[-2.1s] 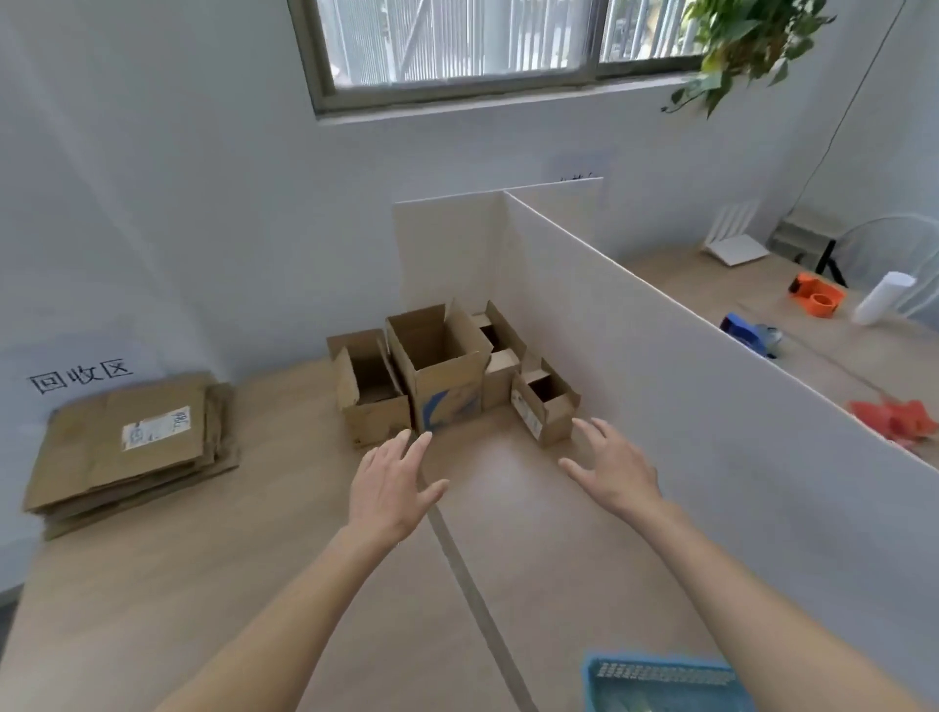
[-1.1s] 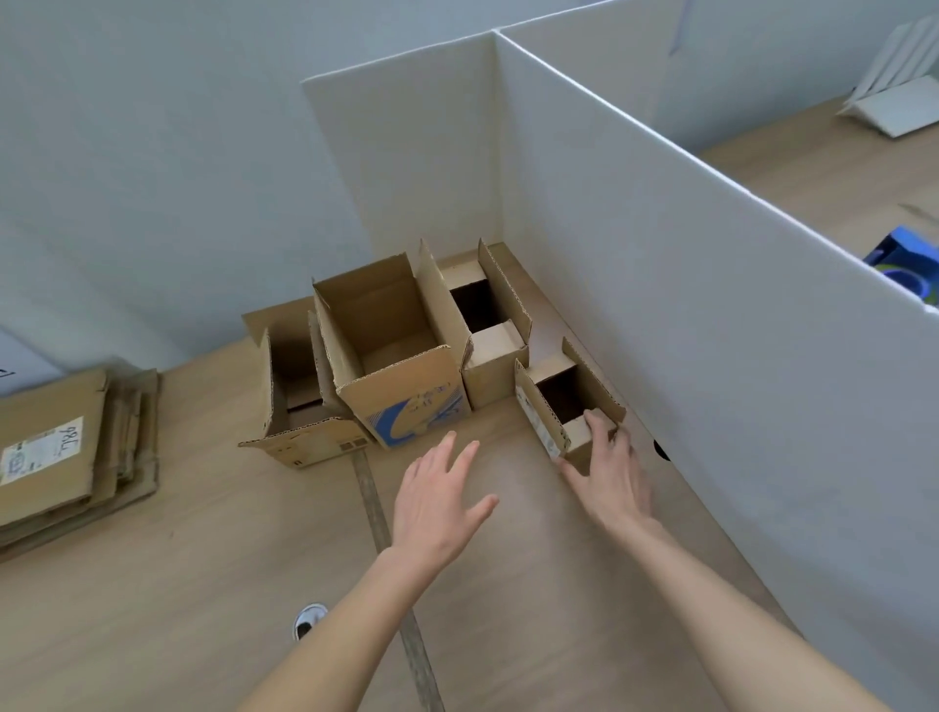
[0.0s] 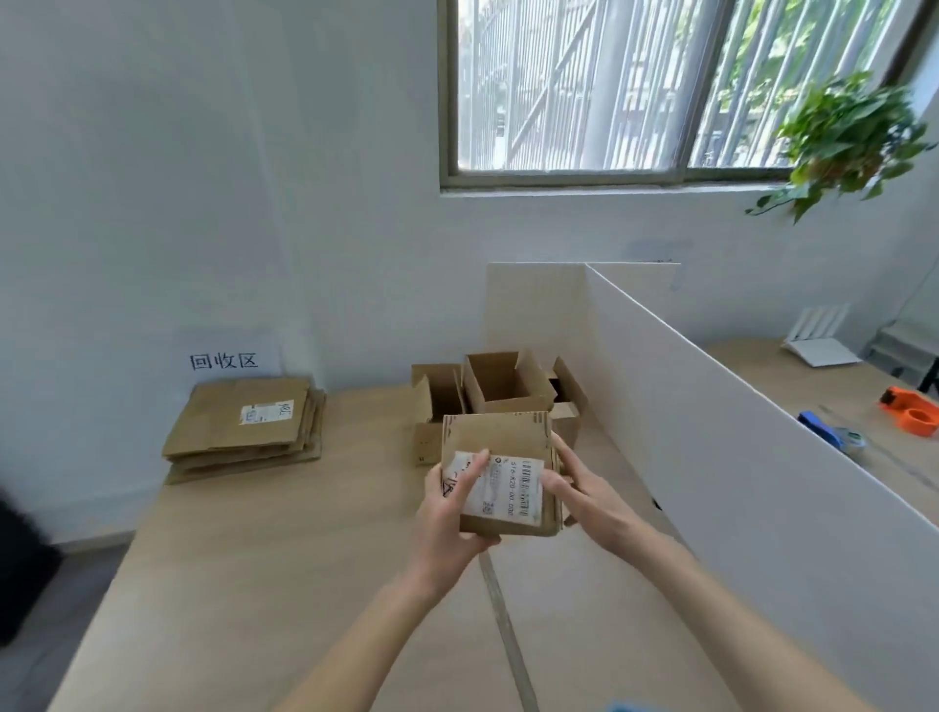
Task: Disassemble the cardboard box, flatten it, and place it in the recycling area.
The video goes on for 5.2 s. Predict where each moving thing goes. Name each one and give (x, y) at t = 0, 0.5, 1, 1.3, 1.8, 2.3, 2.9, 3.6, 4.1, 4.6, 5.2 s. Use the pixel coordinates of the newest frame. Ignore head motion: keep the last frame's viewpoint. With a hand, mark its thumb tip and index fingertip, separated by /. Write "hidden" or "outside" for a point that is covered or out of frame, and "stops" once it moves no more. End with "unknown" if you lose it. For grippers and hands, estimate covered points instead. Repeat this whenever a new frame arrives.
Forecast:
small cardboard box with white label: (499, 473) (377, 687) outside outside outside outside outside outside stops
strip of clear packing tape: hidden hidden outside outside outside outside outside (437, 703) (454, 700) stops
left hand: (502, 539)/(490, 455) (353, 696)/(338, 656) outside/(379, 708) outside/(419, 688) outside/(421, 680) outside/(421, 677) outside/(419, 680) outside/(409, 670) stops
right hand: (537, 468)/(546, 427) (401, 703)/(407, 633) outside outside outside outside outside (448, 698)/(444, 706) outside outside outside/(452, 707)

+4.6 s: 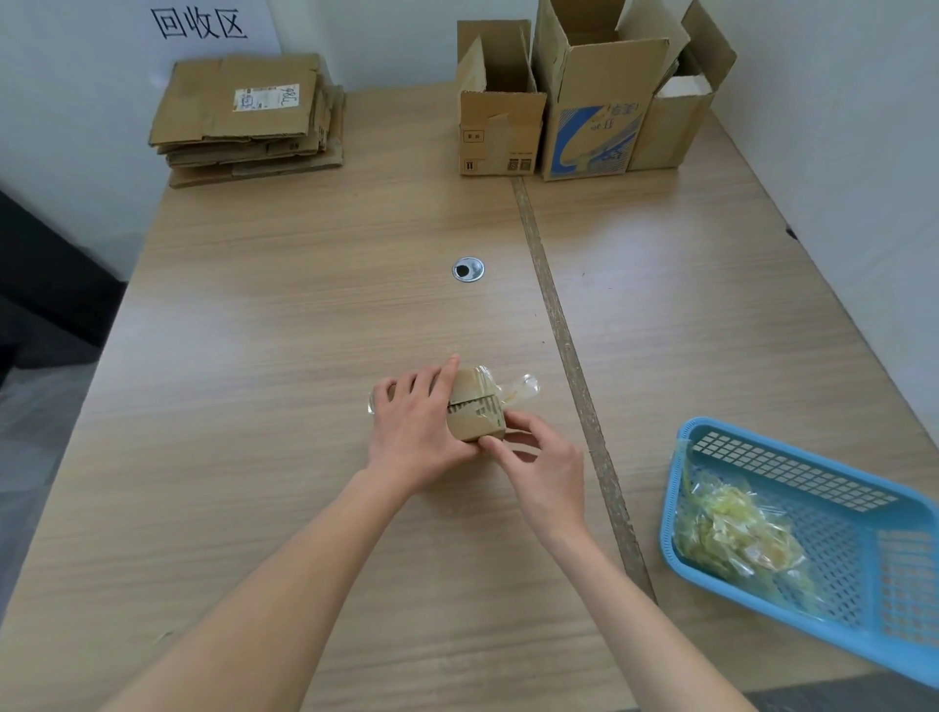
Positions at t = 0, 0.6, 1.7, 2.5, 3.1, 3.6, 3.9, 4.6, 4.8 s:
strip of clear packing tape: (508, 389) (512, 389) (492, 383) (478, 378) (490, 387) (481, 387) (485, 393) (483, 380) (490, 379)
right hand: (480, 443)/(499, 414) (491, 397)/(505, 394) (528, 400)/(503, 332) (485, 387)/(485, 388) (490, 408)/(511, 391) (487, 406)/(484, 400) (508, 391)/(509, 391) (510, 360)/(502, 343) (546, 381)/(539, 365)

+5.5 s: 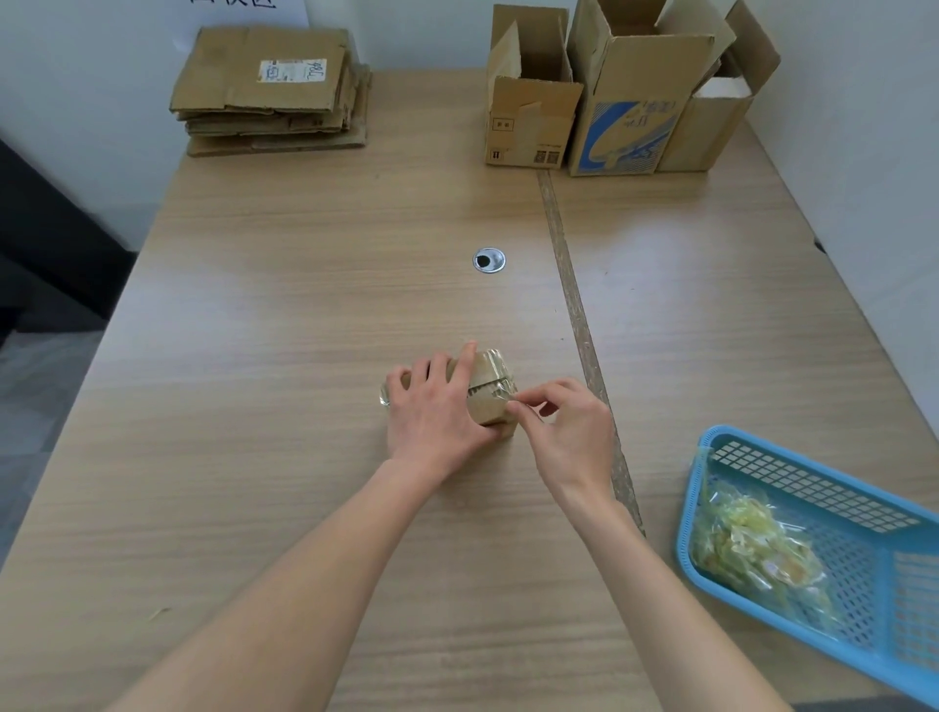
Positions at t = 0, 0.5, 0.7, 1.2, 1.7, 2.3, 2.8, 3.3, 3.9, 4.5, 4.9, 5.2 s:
small cardboard box with white label: (456, 393) (456, 395) (455, 395) (454, 395) (457, 392) (457, 394) (457, 394) (456, 394) (468, 415) (480, 437) (490, 417) (491, 430)
strip of clear packing tape: (503, 380) (518, 375) (516, 379) (513, 381) (516, 373) (517, 377) (516, 377) (515, 380) (505, 401) (497, 381) (530, 388) (506, 430)
left hand: (514, 416)/(466, 338) (514, 419)/(469, 339) (515, 419)/(467, 340) (513, 418)/(466, 339) (514, 418)/(466, 338) (507, 424)/(462, 334) (500, 424)/(463, 335) (503, 422)/(465, 336) (513, 449)/(478, 342) (518, 456)/(482, 342) (511, 421)/(465, 372) (515, 449)/(479, 377)
right hand: (508, 402)/(514, 402) (513, 409)/(520, 404) (516, 408)/(523, 403) (514, 408)/(515, 418) (512, 437)/(533, 406) (513, 424)/(523, 415) (521, 420)/(523, 419) (514, 419)/(510, 429) (507, 394)/(500, 380) (509, 380)/(520, 392) (552, 394)/(555, 409) (516, 450)/(527, 465)

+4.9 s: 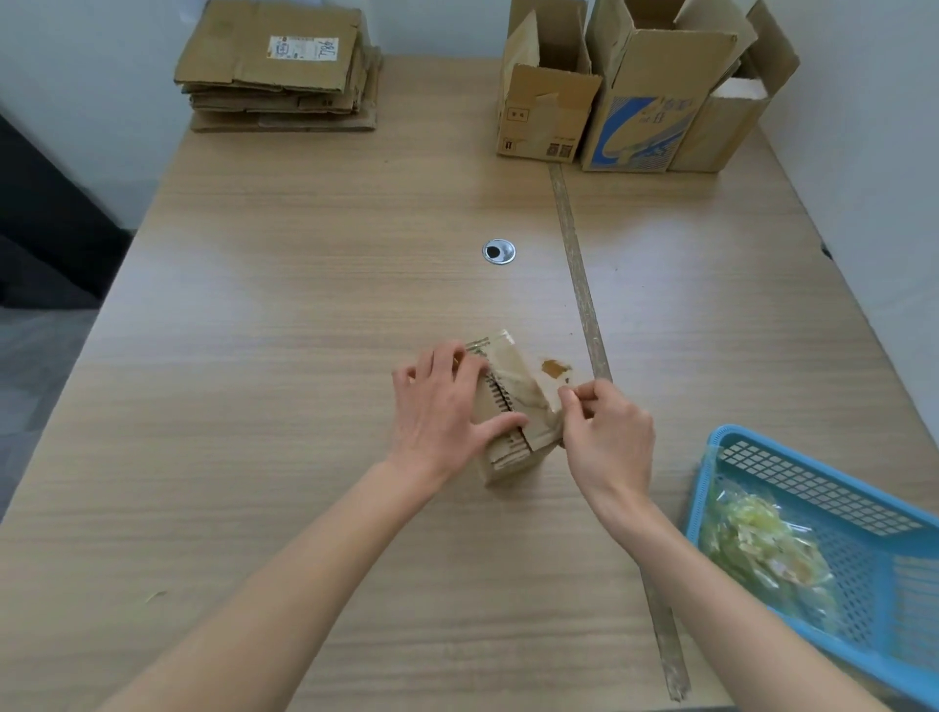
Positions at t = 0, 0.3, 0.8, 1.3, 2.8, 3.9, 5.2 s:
small cardboard box with white label: (502, 408) (503, 421) (532, 431) (531, 436) (525, 407) (521, 405) (528, 401)
strip of clear packing tape: (543, 380) (519, 421) (564, 332) (548, 395) (616, 380) (590, 372) (584, 371)
left hand: (524, 412)/(477, 361) (527, 440)/(493, 366) (542, 461)/(519, 387) (547, 464)/(523, 402) (548, 442)/(529, 364) (547, 440)/(523, 362) (562, 431)/(522, 359)
right hand: (566, 387)/(568, 402) (530, 441)/(539, 457) (586, 319)/(580, 329) (559, 424)/(563, 423) (656, 392)/(642, 370) (601, 432)/(609, 418) (557, 421)/(580, 386)

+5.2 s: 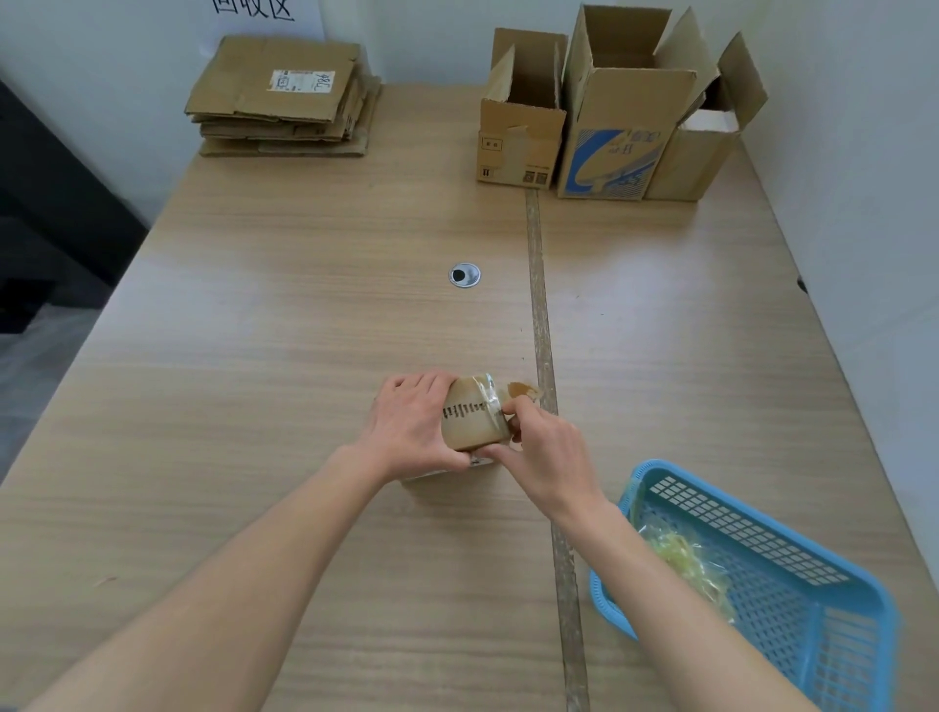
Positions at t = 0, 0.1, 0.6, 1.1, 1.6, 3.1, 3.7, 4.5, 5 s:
right hand: (477, 446)/(505, 413) (488, 446)/(508, 424) (519, 440)/(523, 396) (500, 442)/(508, 441) (515, 444)/(517, 442) (505, 445)/(529, 443) (503, 448)/(506, 447) (506, 450)/(508, 455) (516, 474)/(523, 464)

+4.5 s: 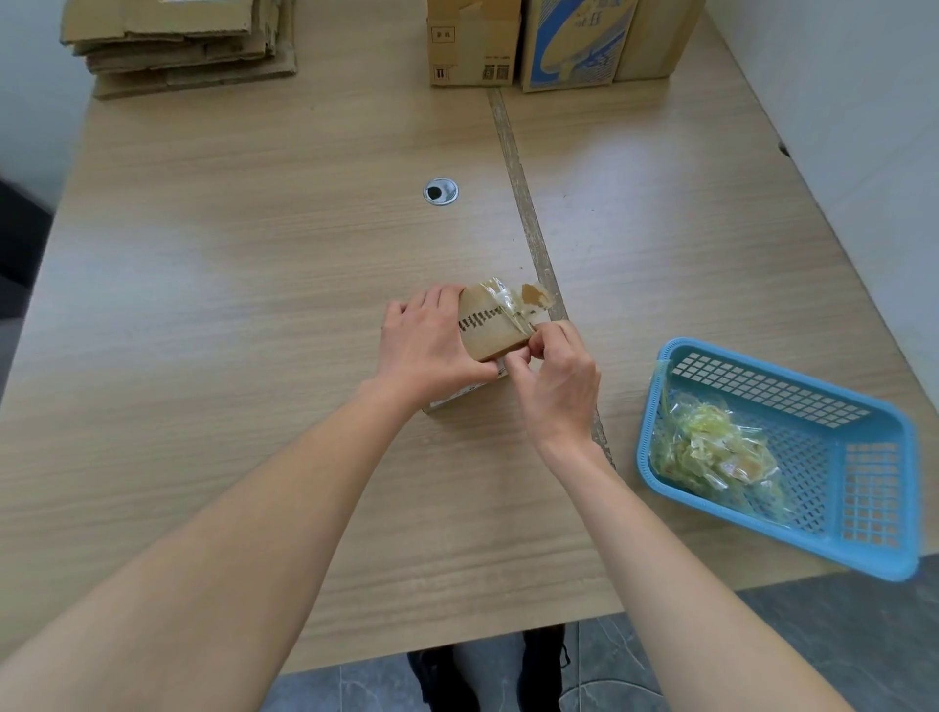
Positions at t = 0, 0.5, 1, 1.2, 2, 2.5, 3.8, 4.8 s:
small cardboard box with white label: (474, 338) (477, 339) (478, 340) (479, 350) (487, 362) (498, 360) (516, 364) (497, 317)
strip of clear packing tape: (522, 305) (535, 303) (533, 310) (541, 316) (558, 364) (590, 272) (746, 417) (746, 417)
left hand: (501, 362)/(463, 292) (501, 366)/(469, 292) (499, 369)/(470, 293) (501, 384)/(484, 306) (508, 401)/(499, 322) (511, 401)/(503, 320) (559, 366)/(531, 300) (420, 329)/(414, 266)
right hand: (531, 355)/(534, 358) (544, 376)/(549, 366) (545, 357)/(552, 364) (576, 335)/(584, 342) (552, 368)/(535, 334) (612, 250)/(607, 252) (563, 387)/(557, 317) (599, 282)/(572, 216)

